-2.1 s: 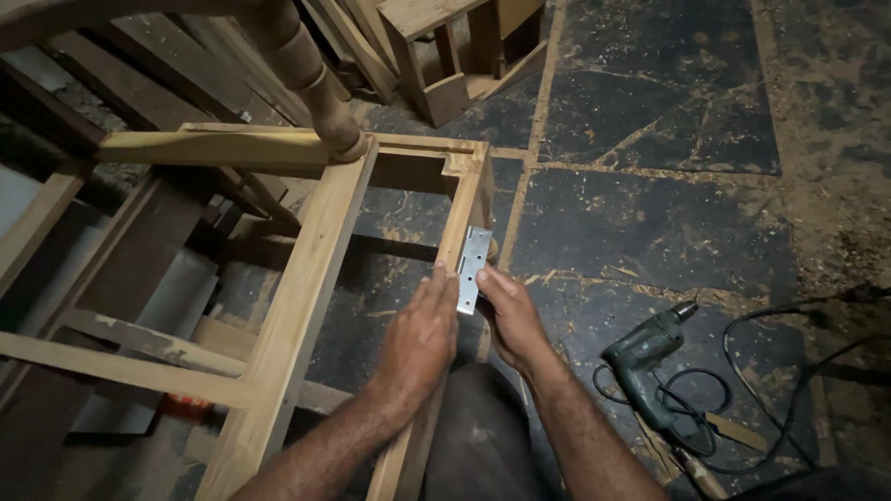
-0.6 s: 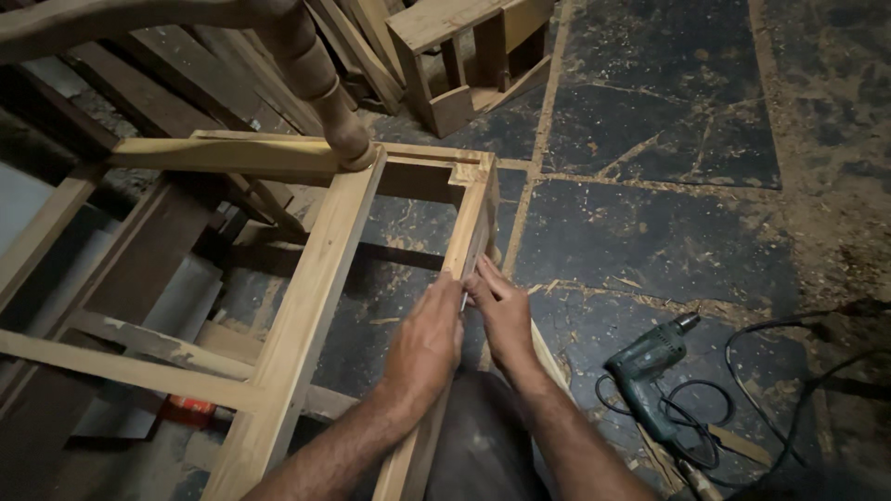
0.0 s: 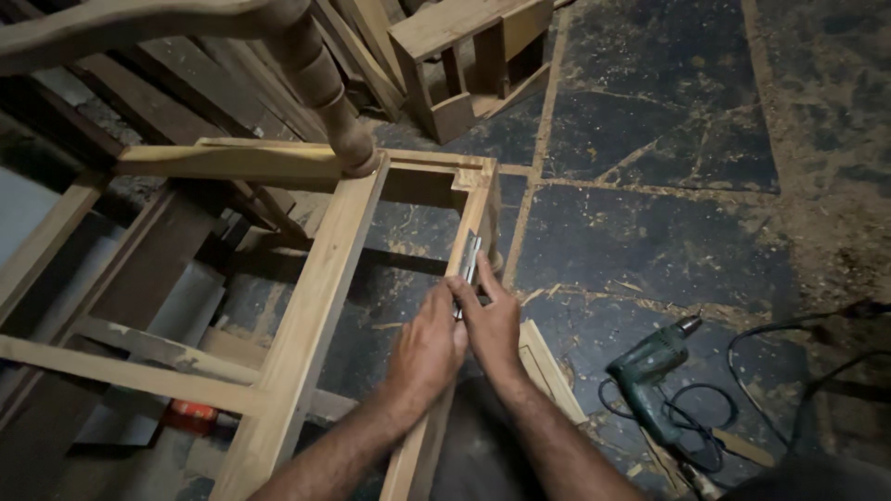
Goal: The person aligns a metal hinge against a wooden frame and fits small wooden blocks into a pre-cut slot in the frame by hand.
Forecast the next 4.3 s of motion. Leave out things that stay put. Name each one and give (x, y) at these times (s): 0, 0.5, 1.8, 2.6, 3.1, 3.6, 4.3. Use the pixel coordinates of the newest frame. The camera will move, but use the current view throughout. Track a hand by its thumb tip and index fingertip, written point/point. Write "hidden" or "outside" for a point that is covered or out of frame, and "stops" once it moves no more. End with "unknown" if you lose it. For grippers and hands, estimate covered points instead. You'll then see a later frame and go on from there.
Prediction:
silver metal hinge: (468, 273) (474, 283) (434, 305) (488, 259) (510, 279) (458, 283) (469, 306)
small wooden block with recess: (550, 373) hidden (469, 301) (420, 275) (360, 236) (401, 238) (426, 292)
left hand: (463, 322)/(447, 281) (464, 311)/(454, 302) (429, 284)/(437, 264) (401, 253)/(404, 246) (330, 234)/(286, 218) (343, 232)/(326, 217) (443, 317)/(417, 256)
right hand: (452, 280)/(480, 253) (508, 284)/(498, 275) (475, 289)/(483, 262) (511, 266)/(501, 260) (534, 289)/(531, 257) (485, 285)/(495, 253) (481, 291)/(484, 282)

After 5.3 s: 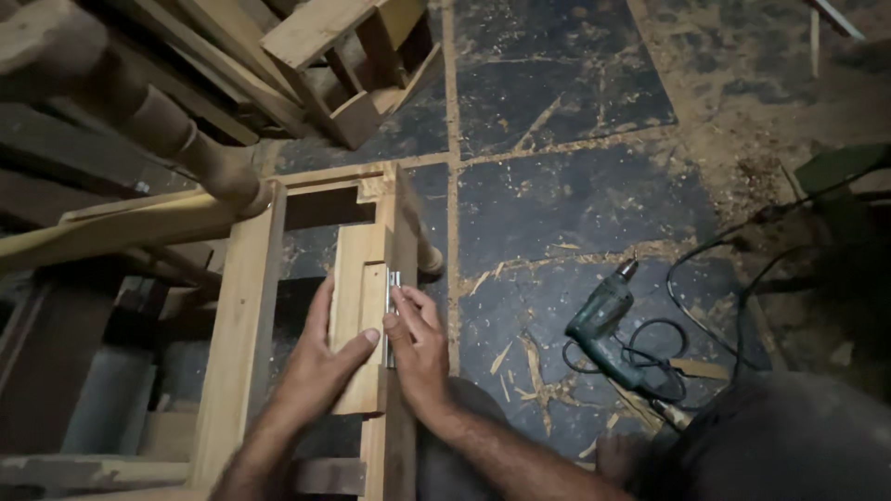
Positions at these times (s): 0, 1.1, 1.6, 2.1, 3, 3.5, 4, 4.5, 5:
silver metal hinge: (393, 315) (395, 311) (396, 308) (394, 312) (393, 307) (394, 304) (399, 303) (399, 299) (398, 293)
small wooden block with recess: (361, 317) (365, 307) (369, 303) (367, 306) (368, 304) (365, 302) (371, 301) (375, 298) (383, 298)
left hand: (374, 332)/(336, 272) (377, 323)/(340, 272) (382, 320)/(347, 269) (379, 324)/(342, 272) (382, 324)/(344, 271) (381, 321)/(338, 266) (390, 323)/(341, 266) (393, 323)/(343, 259) (400, 323)/(350, 258)
right hand: (391, 318)/(393, 291) (393, 374)/(395, 301) (391, 373)/(394, 300) (403, 370)/(397, 303) (397, 367)/(393, 299) (398, 349)/(394, 295) (403, 338)/(398, 291) (400, 326)/(398, 295) (402, 318)/(395, 297)

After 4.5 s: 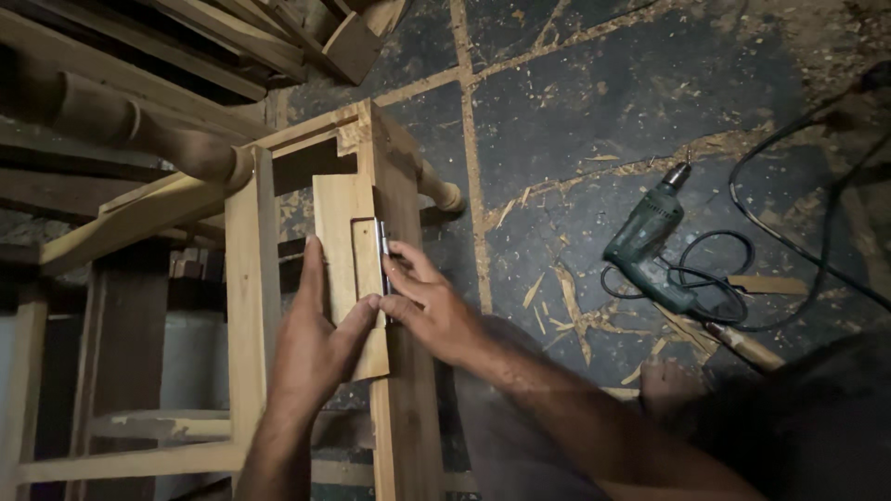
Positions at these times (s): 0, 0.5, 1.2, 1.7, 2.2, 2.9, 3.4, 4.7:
silver metal hinge: (383, 267) (384, 260) (385, 250) hidden hidden hidden (376, 248) (353, 285)
small wooden block with recess: (349, 276) (357, 275) (352, 244) (416, 224) (453, 217) (315, 255) (338, 241) (362, 256)
left hand: (372, 301)/(307, 238) (381, 299)/(311, 236) (379, 298)/(326, 234) (430, 314)/(398, 244) (450, 333)/(402, 258) (338, 332)/(294, 290) (350, 310)/(321, 277) (404, 323)/(372, 267)
right hand: (384, 300)/(386, 261) (386, 290)/(381, 265) (397, 275)/(380, 263) (410, 297)/(400, 259) (460, 281)/(448, 267) (352, 321)/(340, 285) (377, 292)/(357, 267) (379, 333)/(361, 321)

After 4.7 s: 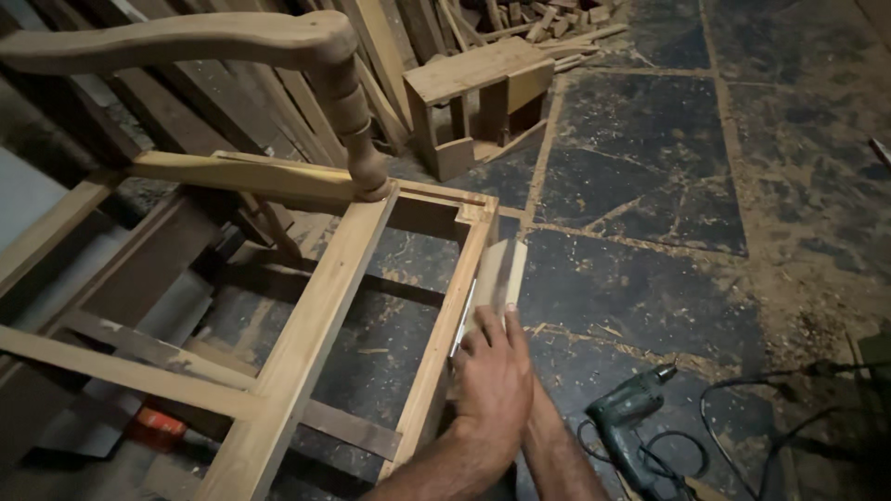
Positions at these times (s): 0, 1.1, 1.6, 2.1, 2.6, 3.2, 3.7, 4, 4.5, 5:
small wooden block with recess: (493, 299) (491, 309) (490, 311) (487, 311) (480, 330) stops
left hand: (505, 361)/(504, 309) (502, 359)/(509, 317) (503, 364)/(502, 314) (502, 354)/(475, 333) (452, 313)/(444, 292) (464, 314)/(455, 285) stops
right hand: (464, 364)/(453, 348) (503, 322)/(465, 318) (511, 307)/(473, 309) (503, 308)/(471, 314) (502, 309)/(479, 307) stops

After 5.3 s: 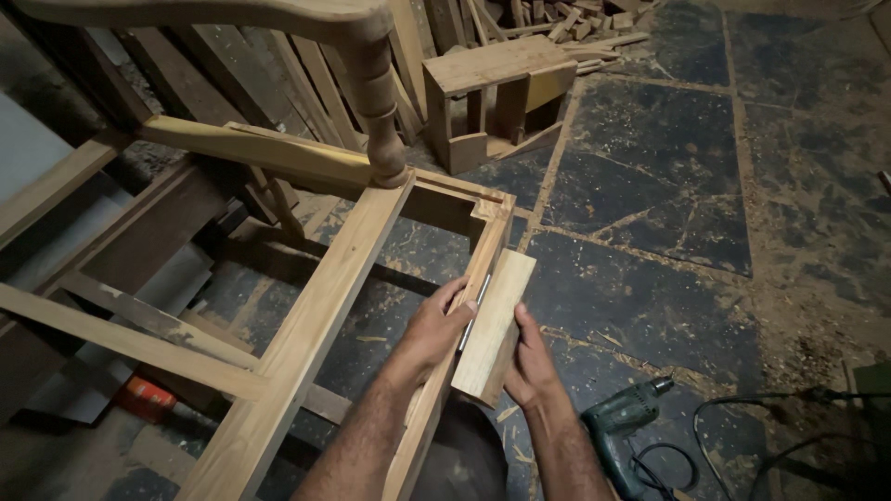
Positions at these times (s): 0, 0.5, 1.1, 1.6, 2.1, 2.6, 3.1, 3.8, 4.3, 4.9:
left hand: (475, 304)/(470, 278) (476, 304)/(469, 279) (476, 303)/(469, 278) (475, 304)/(470, 278) (474, 304)/(468, 278) (475, 303)/(467, 277) (476, 303)/(469, 277) (483, 310)/(469, 278) (497, 379)/(486, 326) (502, 399)/(486, 328)

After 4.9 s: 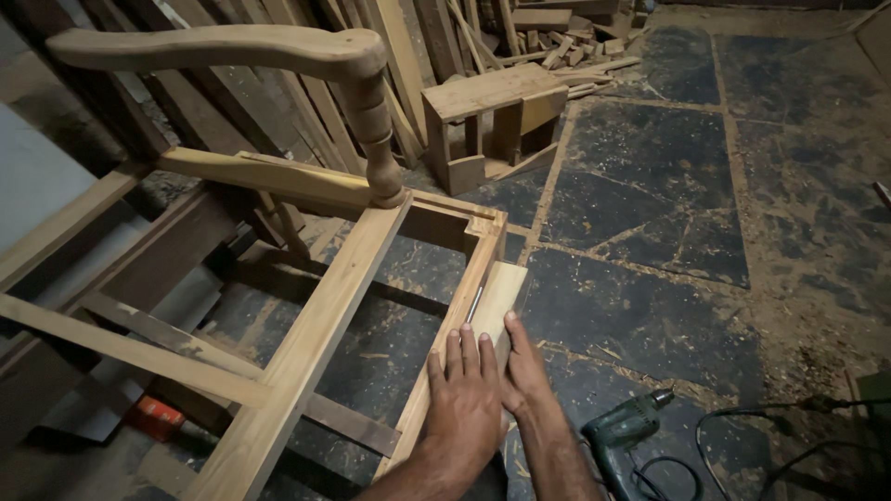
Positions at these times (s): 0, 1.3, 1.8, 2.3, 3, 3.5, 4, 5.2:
silver metal hinge: (472, 312) (474, 308) (494, 324) (499, 335) (502, 324) (490, 336) (492, 333) (471, 337)
small wooden block with recess: (491, 327) (496, 320) (488, 286) (475, 295) (423, 346) (407, 413) (285, 340) (271, 365)
left hand: (497, 409)/(480, 339) (495, 394)/(481, 327) (476, 361)/(466, 305) (463, 332)/(462, 312) (401, 360)/(410, 367) (405, 463)/(374, 384) (302, 397)/(251, 341) (455, 312)/(462, 326)
right hand: (511, 316)/(481, 317) (518, 315)/(482, 305) (504, 318)/(497, 296) (499, 323)/(491, 311) (517, 311)/(495, 310) (501, 321)/(485, 318) (500, 317)/(485, 318) (476, 329)/(473, 318)

